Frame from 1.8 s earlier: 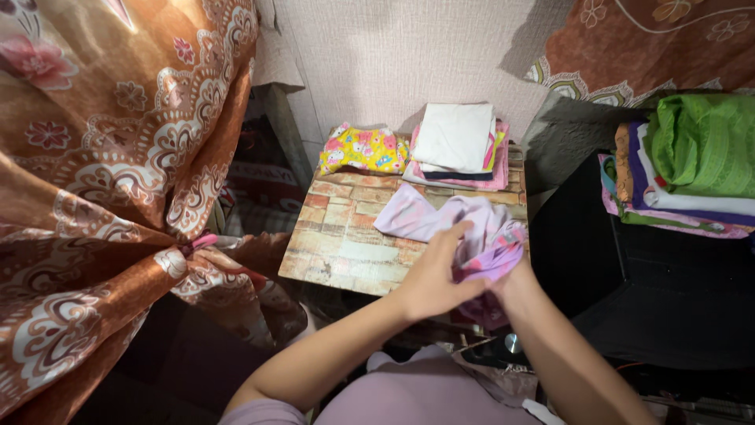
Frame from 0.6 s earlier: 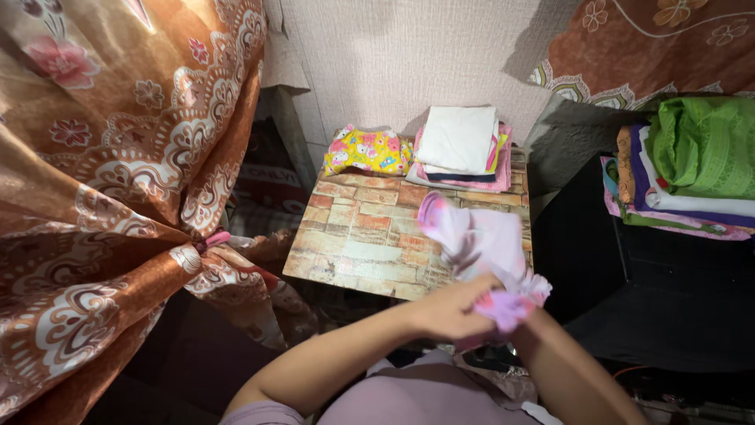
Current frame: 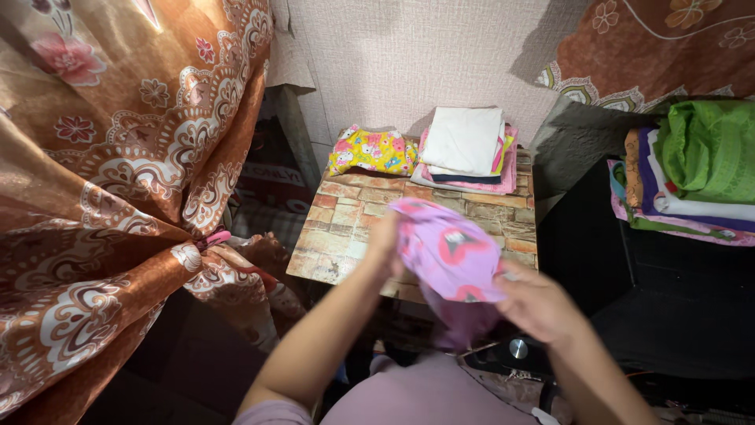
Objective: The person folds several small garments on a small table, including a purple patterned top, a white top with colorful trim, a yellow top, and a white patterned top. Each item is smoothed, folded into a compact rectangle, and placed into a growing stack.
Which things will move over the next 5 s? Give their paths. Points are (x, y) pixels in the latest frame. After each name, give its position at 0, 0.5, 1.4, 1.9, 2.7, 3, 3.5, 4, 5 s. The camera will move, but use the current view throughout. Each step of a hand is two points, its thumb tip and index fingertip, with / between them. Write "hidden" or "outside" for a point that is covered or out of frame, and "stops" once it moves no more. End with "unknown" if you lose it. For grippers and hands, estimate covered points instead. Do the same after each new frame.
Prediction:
purple heart-patterned pants: (448, 260) (421, 253) (423, 254) (420, 257) (425, 266) (425, 263) (433, 260) (432, 261) (444, 258)
left hand: (412, 209)/(427, 210) (374, 195)/(398, 197) (441, 244)/(443, 244) (416, 225)/(437, 230) (450, 263)/(447, 261) (446, 256)/(442, 256) (445, 256)/(437, 258) (431, 246)/(436, 242) (371, 213)/(377, 212)
right hand: (501, 284)/(491, 273) (550, 230)/(556, 217) (460, 240)/(468, 229) (454, 262)/(453, 251) (480, 242)/(478, 222) (470, 257)/(462, 255) (507, 241)/(498, 240) (501, 252)/(502, 237) (502, 227)/(510, 226)

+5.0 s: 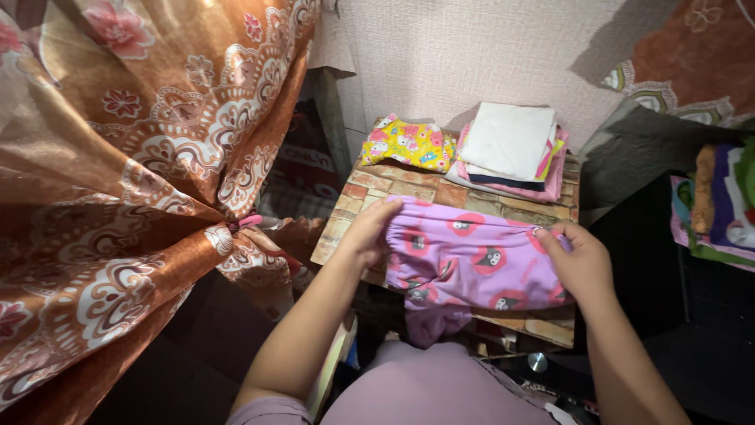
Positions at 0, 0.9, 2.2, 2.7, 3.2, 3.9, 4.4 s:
purple heart-patterned pants: (472, 260) (447, 234) (458, 234) (458, 234) (464, 238) (460, 246) (458, 233)
left hand: (401, 205)/(407, 204) (402, 230)/(385, 184) (395, 245)/(386, 236) (386, 228)/(390, 223) (385, 241)/(378, 237) (390, 251)/(374, 226) (395, 221)/(394, 184)
right hand: (537, 234)/(546, 235) (450, 250)/(457, 216) (454, 292)/(457, 271) (454, 320)/(451, 297) (543, 255)/(533, 242) (514, 255)/(509, 244) (475, 239)/(483, 208)

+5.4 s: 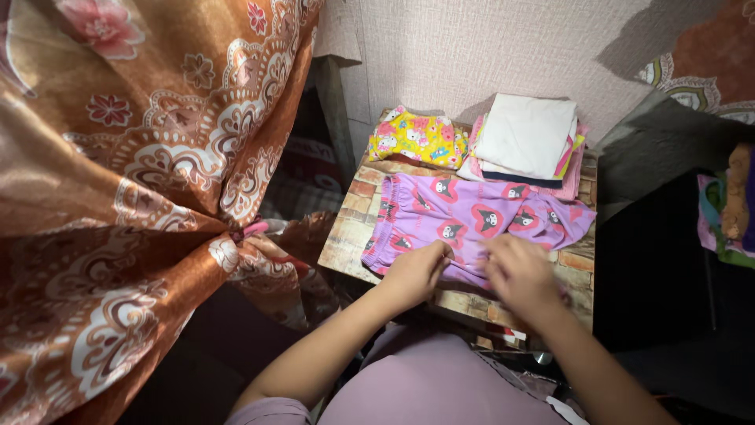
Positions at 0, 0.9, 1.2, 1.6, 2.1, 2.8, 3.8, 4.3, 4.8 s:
purple heart-patterned pants: (470, 224) (464, 259) (446, 254) (434, 250) (443, 248) (443, 246) (468, 242) (473, 246) (478, 248)
left hand: (450, 263)/(447, 259) (422, 272)/(436, 235) (488, 279)/(500, 243) (496, 264)/(490, 239) (496, 269)/(490, 224) (506, 259)/(511, 224) (444, 283)/(439, 267) (451, 268)/(452, 260) (482, 280)/(479, 275)
right hand: (479, 273)/(480, 249) (579, 283)/(573, 265) (556, 280)/(567, 258) (573, 263)/(589, 255) (612, 264)/(636, 230) (527, 274)/(533, 240) (553, 251)/(544, 243) (572, 257)/(585, 239) (589, 291)/(589, 283)

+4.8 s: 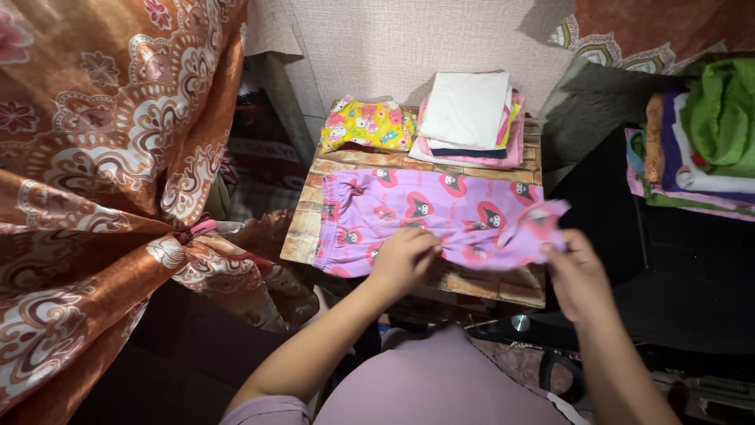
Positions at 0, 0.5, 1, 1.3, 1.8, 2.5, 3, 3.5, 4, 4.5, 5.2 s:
purple heart-patterned pants: (434, 222) (426, 229) (430, 232) (430, 233) (434, 236) (430, 234) (434, 222) (432, 210) (434, 207) (426, 209) (417, 216)
left hand: (439, 249)/(435, 245) (454, 285)/(444, 269) (503, 260)/(503, 254) (519, 271)/(515, 267) (497, 300)/(512, 273) (426, 296)/(435, 278) (363, 260)/(363, 245) (345, 248)/(347, 229) (341, 183)/(331, 173) (340, 183)/(331, 166) (379, 216)/(370, 180)
right hand: (542, 247)/(542, 240) (538, 251)/(535, 245) (537, 271)/(533, 256) (541, 272)/(549, 264) (596, 272)/(610, 263) (506, 306)/(507, 295) (533, 231)/(523, 222) (465, 245)/(466, 242) (459, 193)/(469, 190) (456, 191)/(468, 196) (482, 223)/(485, 222)

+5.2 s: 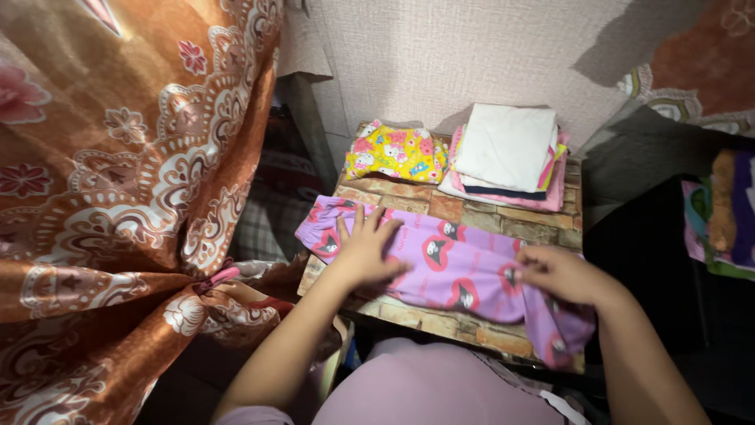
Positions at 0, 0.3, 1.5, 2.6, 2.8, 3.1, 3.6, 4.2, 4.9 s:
purple heart-patterned pants: (446, 262) (445, 261) (439, 270) (450, 265) (444, 262) (441, 261) (438, 270) (413, 254) (434, 279)
left hand: (405, 261)/(397, 219) (401, 209)/(393, 204) (521, 320)/(531, 281) (528, 277)/(526, 261) (528, 305)/(529, 268) (540, 336)/(529, 275) (518, 323)/(506, 262) (383, 237)/(372, 211) (447, 351)/(448, 291)
right hand: (517, 277)/(519, 275) (527, 259)/(529, 254) (572, 298)/(571, 289) (593, 298)/(603, 259) (586, 299)/(615, 263) (566, 301)/(573, 299) (551, 294)/(522, 273) (432, 317)/(421, 284) (472, 271)/(469, 250)

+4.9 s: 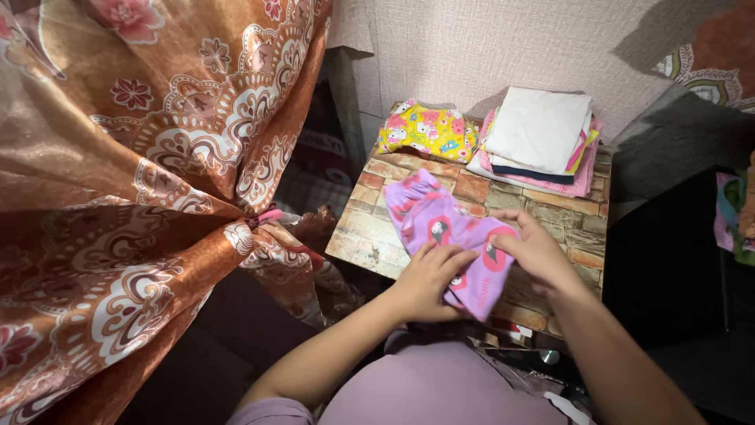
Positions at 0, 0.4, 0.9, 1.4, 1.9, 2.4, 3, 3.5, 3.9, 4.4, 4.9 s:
purple heart-patterned pants: (454, 242) (430, 213) (430, 148) (425, 118) (432, 122) stops
left hand: (461, 308)/(467, 253) (421, 217)/(415, 205) (410, 146)/(395, 130) (426, 149)/(428, 128) (550, 190)/(561, 168) outside outside outside outside outside (634, 200)/(648, 189)
right hand: (492, 237)/(490, 220) (451, 209)/(463, 181) (456, 148)/(465, 123) (438, 157)/(438, 131) (571, 188)/(571, 171) outside outside outside outside outside (631, 226)/(652, 186)

